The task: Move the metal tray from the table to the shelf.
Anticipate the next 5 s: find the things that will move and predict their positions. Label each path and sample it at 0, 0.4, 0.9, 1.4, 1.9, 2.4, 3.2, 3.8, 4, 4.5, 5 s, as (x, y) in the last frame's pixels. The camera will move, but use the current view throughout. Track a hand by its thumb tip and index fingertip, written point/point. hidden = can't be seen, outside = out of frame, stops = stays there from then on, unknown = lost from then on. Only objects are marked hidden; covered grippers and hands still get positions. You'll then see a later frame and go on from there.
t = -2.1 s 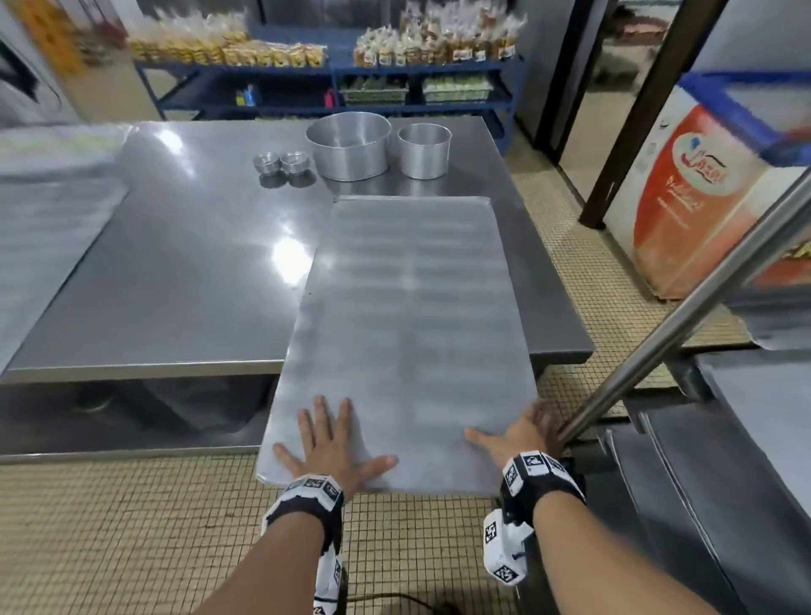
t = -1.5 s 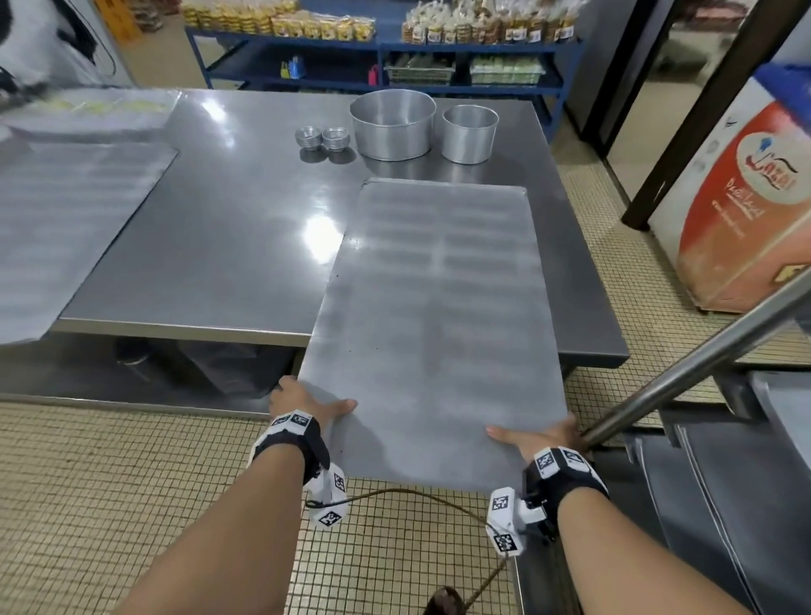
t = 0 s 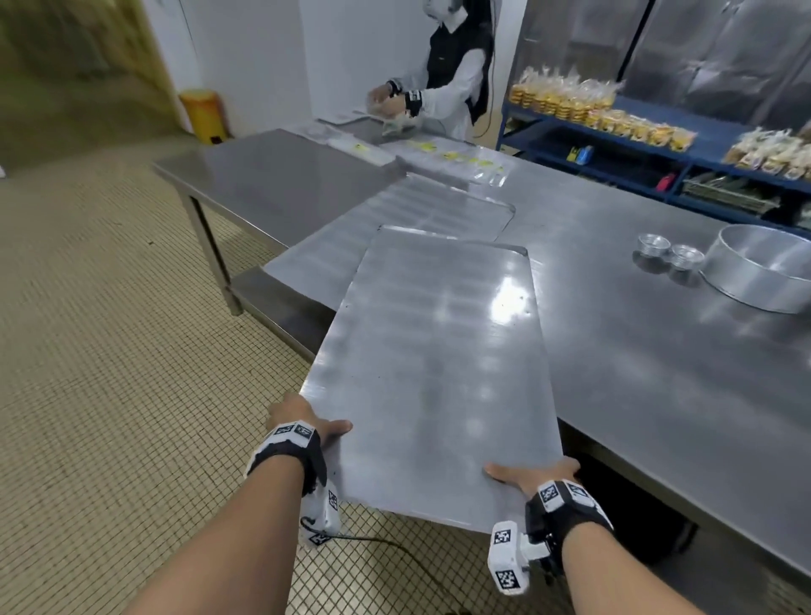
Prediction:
flat metal baking tray: (437, 355) (402, 307) (386, 263) (385, 240) (382, 237) (376, 230) (347, 279) (352, 284) (353, 287) (356, 282) (388, 311)
left hand: (360, 424)/(307, 412) (329, 361)/(286, 351) (319, 297)/(283, 294) (314, 265)/(286, 258) (314, 261)/(286, 253) (308, 263)/(283, 256) (258, 314)/(243, 307) (287, 284)/(269, 287) (303, 273)/(284, 280) (310, 269)/(301, 268) (355, 278)/(350, 273)

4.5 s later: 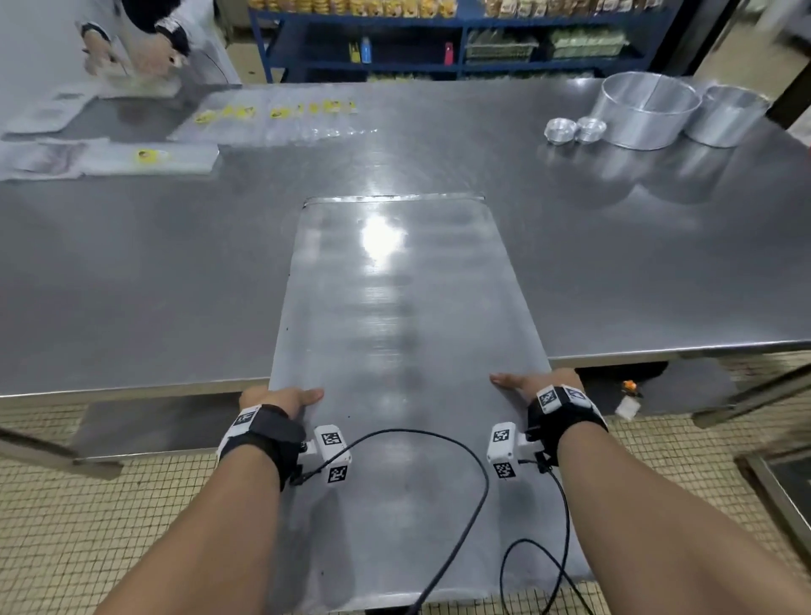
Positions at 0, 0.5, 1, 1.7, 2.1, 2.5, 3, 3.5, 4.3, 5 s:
flat metal baking tray: (408, 365) (505, 379) (713, 419) outside outside outside outside outside outside outside
left hand: (330, 395)/(302, 399) (426, 367)/(395, 361) (640, 355)/(600, 342) outside outside outside outside outside outside outside
right hand: (481, 374)/(525, 392) (604, 408)/(642, 434) outside outside outside outside outside outside outside outside

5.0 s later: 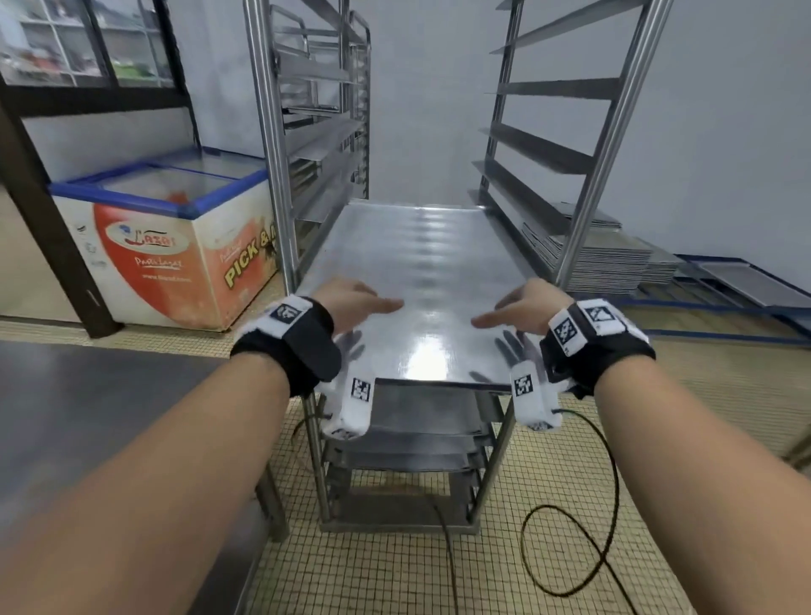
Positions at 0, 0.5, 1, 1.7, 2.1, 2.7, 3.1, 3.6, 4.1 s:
flat metal baking tray: (421, 276) (423, 279) (428, 258) (426, 233) (428, 226) stops
tall steel tray rack: (424, 260) (424, 260) (424, 260) (424, 260) (424, 260) (445, 204) (434, 181) (423, 159) (429, 148)
left hand: (408, 300)/(381, 297) (360, 386)/(384, 338) (374, 340)/(391, 304) (384, 292)/(397, 263) (384, 277)/(398, 253) (365, 218)/(355, 196) (297, 166)/(279, 172) (299, 156)/(282, 155) (321, 143)/(309, 144)
right hand: (469, 320)/(497, 319) (497, 378)/(483, 337) (494, 330)/(483, 314) (484, 297)/(475, 276) (482, 281)/(473, 264) (515, 213)/(538, 209) (582, 185)/(600, 184) (575, 177)/(587, 179) (547, 163)/(555, 165)

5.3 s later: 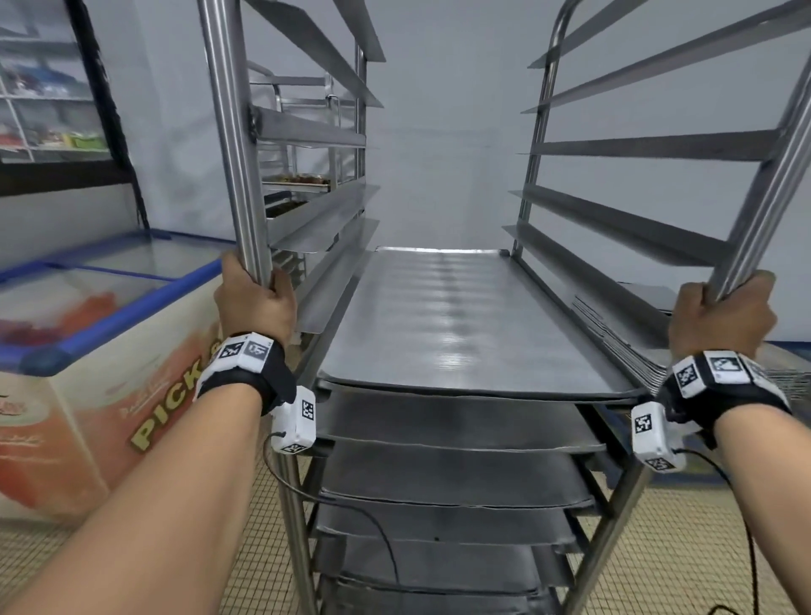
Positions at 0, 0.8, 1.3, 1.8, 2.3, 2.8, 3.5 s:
tall steel tray rack: (463, 332) (465, 262) (460, 242) (463, 230) (467, 219) (465, 211) (464, 206)
left hand: (277, 260)/(254, 258) (341, 223)/(323, 221) (365, 210)/(353, 208) (380, 201)/(369, 199) (393, 195)/(383, 194) (400, 191)/(395, 189) (404, 188)/(397, 188)
right hand: (714, 283)/(735, 284) (596, 230)/(609, 231) (573, 218)/(583, 217) (556, 209)/(564, 208) (547, 201)/(553, 200) (537, 196)/(542, 196) (530, 193)/(536, 194)

